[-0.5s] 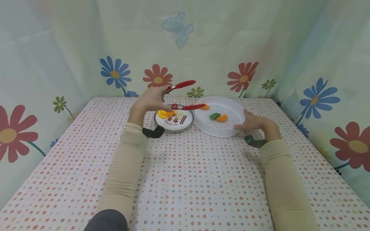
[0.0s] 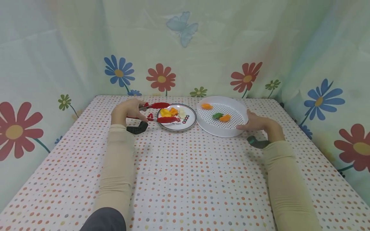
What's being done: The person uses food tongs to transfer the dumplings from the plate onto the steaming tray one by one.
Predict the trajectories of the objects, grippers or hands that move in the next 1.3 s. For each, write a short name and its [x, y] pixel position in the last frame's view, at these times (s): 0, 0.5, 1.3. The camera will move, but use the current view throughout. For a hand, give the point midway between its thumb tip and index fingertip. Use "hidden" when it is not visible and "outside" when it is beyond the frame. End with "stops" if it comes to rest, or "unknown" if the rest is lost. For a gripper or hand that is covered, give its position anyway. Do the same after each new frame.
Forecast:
yellow dumpling: [165, 113] [165, 113] [172, 117]

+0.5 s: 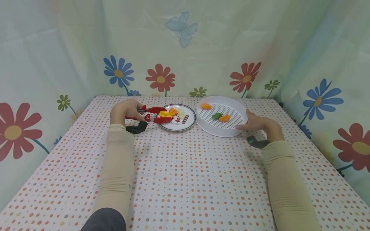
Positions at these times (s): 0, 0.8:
red-tipped food tongs: [148, 114] [156, 116]
yellow dumpling: [164, 114] [171, 117]

